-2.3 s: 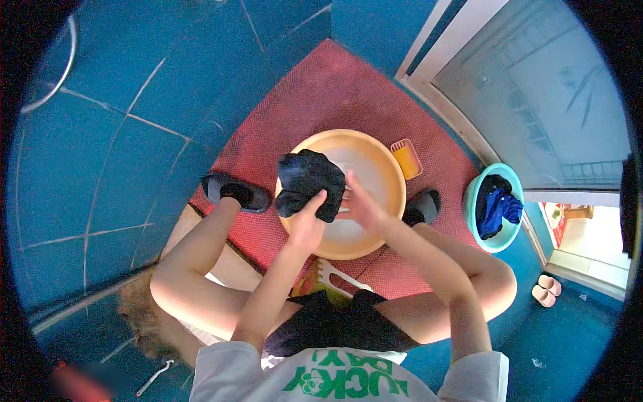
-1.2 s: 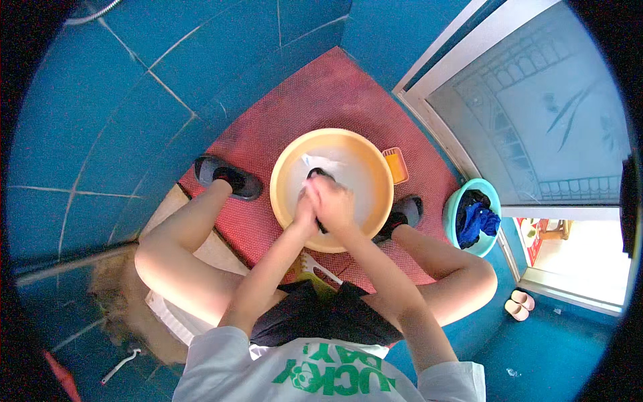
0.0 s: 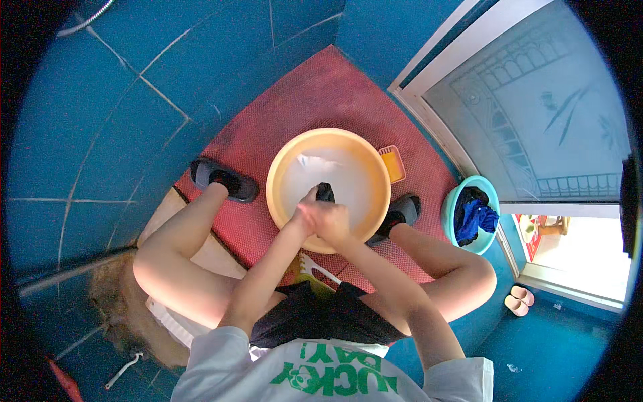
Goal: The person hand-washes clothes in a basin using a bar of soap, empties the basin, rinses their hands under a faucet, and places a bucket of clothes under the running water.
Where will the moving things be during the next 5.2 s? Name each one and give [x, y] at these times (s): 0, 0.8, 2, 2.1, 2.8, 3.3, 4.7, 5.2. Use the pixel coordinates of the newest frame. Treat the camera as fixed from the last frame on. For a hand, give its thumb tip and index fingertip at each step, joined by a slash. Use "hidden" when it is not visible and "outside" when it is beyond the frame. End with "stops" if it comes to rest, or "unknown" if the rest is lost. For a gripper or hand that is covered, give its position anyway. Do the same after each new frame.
black sock: [325, 195] [326, 199] [339, 210] [338, 209] [329, 191] [333, 199] [326, 198] [320, 204]
left hand: [306, 203]/[320, 199] [319, 187]/[335, 190] [332, 191]/[344, 195] [337, 191]/[349, 194] [299, 177]/[303, 172] [322, 180]/[329, 183] [313, 175]/[316, 185] [315, 179]/[326, 183]
right hand: [313, 198]/[315, 200] [317, 201]/[323, 207] [328, 202]/[331, 207] [334, 197]/[336, 202] [363, 179]/[357, 179] [347, 193]/[332, 190] [318, 202]/[321, 206] [320, 190]/[322, 194]

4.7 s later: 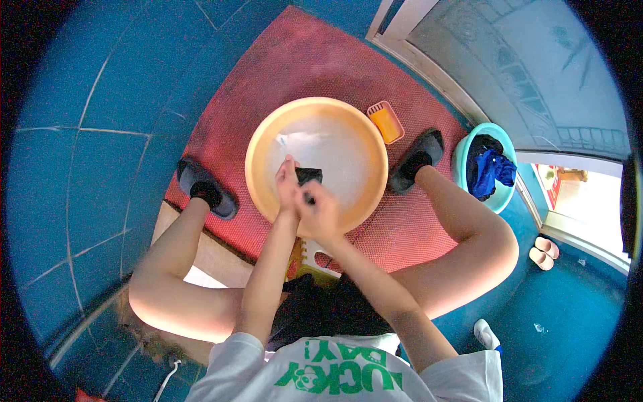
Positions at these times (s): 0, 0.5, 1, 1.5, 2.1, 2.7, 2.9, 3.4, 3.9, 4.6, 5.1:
black sock: [308, 182] [304, 189] [286, 157] [282, 179] [295, 161] [316, 203] [319, 208] [303, 191] [315, 165] [319, 172] [333, 158]
left hand: [290, 158]/[297, 168] [294, 160]/[308, 162] [273, 132]/[283, 136] [265, 162]/[277, 166] [279, 162]/[294, 168] [306, 166]/[315, 166] [305, 171]/[314, 172] [285, 166]/[301, 165] [269, 150]/[280, 158] [280, 152]/[290, 157] [335, 184]/[329, 160]
right hand: [299, 191]/[304, 194] [300, 174]/[304, 178] [283, 180]/[286, 181] [276, 192]/[278, 194] [281, 176]/[285, 171] [307, 164]/[311, 167] [294, 198]/[298, 196] [298, 178]/[302, 180] [355, 133]/[353, 139] [338, 132]/[332, 147] [350, 116]/[344, 111]

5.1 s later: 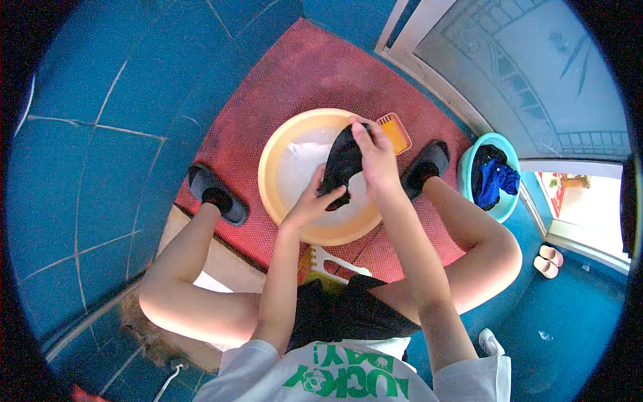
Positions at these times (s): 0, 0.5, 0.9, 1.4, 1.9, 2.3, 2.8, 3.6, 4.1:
black sock: [342, 166] [320, 187] [313, 182] [306, 182] [300, 193] [305, 202] [312, 211] [333, 174] hidden
left hand: [343, 192]/[337, 169] [308, 170]/[318, 173] [304, 175]/[313, 175] [299, 177]/[306, 176] [296, 177]/[300, 180] [309, 169]/[318, 172] [322, 183]/[323, 186] [321, 176]/[315, 170] [322, 192]/[304, 188]
right hand: [358, 125]/[352, 121] [323, 183]/[329, 179] [306, 178]/[311, 189] [299, 178]/[308, 181] [299, 170]/[304, 177] [306, 166]/[311, 167] [304, 186]/[314, 186] [356, 155]/[356, 159] [336, 203]/[339, 195]

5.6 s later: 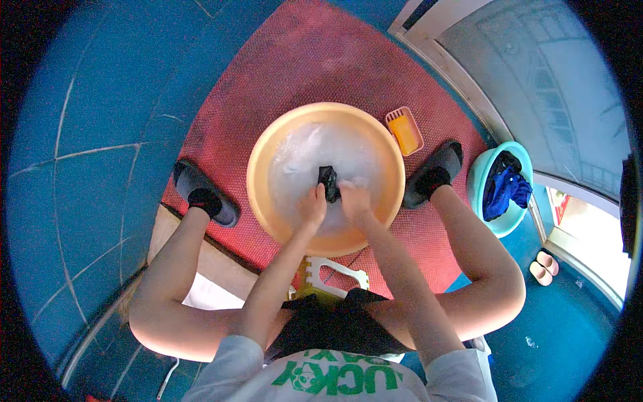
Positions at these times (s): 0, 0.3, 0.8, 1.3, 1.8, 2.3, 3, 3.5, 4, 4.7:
black sock: [328, 184] [324, 182] [316, 191] [318, 191] [330, 204] [328, 184] [326, 190] [324, 214] [332, 191] [323, 209]
left hand: [321, 188]/[318, 193] [312, 186]/[320, 191] [308, 173]/[324, 169] [316, 169]/[327, 163] [345, 197]/[343, 185] [330, 183]/[329, 178] [308, 159]/[333, 158] [325, 177]/[340, 180] [329, 184]/[329, 177] [314, 197]/[315, 191]
right hand: [341, 199]/[341, 192] [337, 206]/[337, 197] [327, 221]/[334, 214] [336, 201]/[345, 193] [360, 199]/[343, 170] [350, 177]/[344, 161] [324, 190]/[327, 170] [329, 186]/[322, 178] [337, 188]/[340, 188] [315, 217]/[329, 218]

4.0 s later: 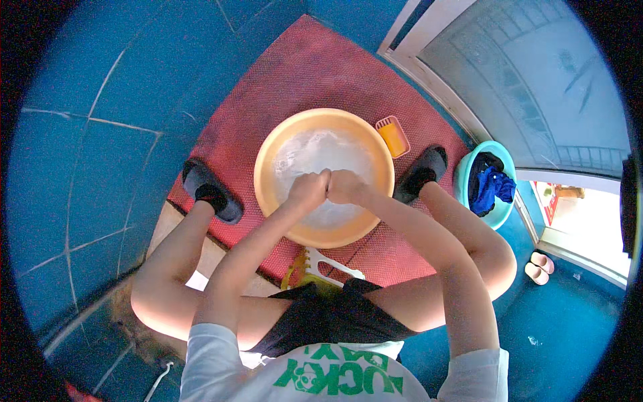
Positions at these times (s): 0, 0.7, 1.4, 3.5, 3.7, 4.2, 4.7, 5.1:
black sock: [328, 187] [320, 205] [402, 148] [501, 190] stops
white sock: hidden hidden hidden [322, 203] [317, 187] [326, 177] [325, 187] [333, 186]
left hand: [323, 188]/[324, 181] [309, 202]/[311, 196] [306, 202]/[294, 179] [291, 206]/[285, 201] [307, 193]/[306, 198] [323, 188]/[316, 187] [313, 190]/[309, 190] [319, 191]/[317, 191]
right hand: [331, 191]/[334, 191] [311, 217]/[324, 219] [395, 166]/[400, 155] [327, 201]/[327, 202] [329, 193]/[329, 190] [344, 184]/[340, 187] [332, 199]/[339, 196] [350, 182]/[345, 181]

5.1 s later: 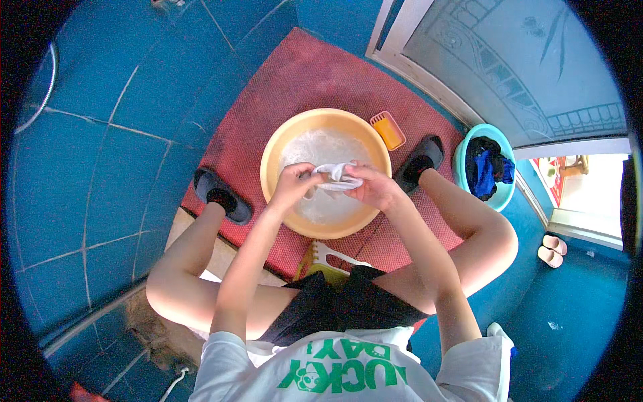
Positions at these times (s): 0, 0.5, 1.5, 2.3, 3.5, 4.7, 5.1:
white sock: [337, 177] [341, 173] [332, 181] [324, 178] [337, 176] [332, 182] [311, 189]
left hand: [323, 178]/[320, 178] [321, 169]/[332, 165] [315, 180]/[308, 185] [309, 176]/[298, 182] [328, 179]/[311, 186] [315, 172]/[307, 168] [313, 178]/[301, 181]
right hand: [349, 165]/[345, 166] [357, 157]/[346, 159] [355, 191]/[360, 189] [340, 197]/[351, 188] [354, 179]/[356, 174] [341, 207]/[337, 200] [321, 234]/[313, 227]

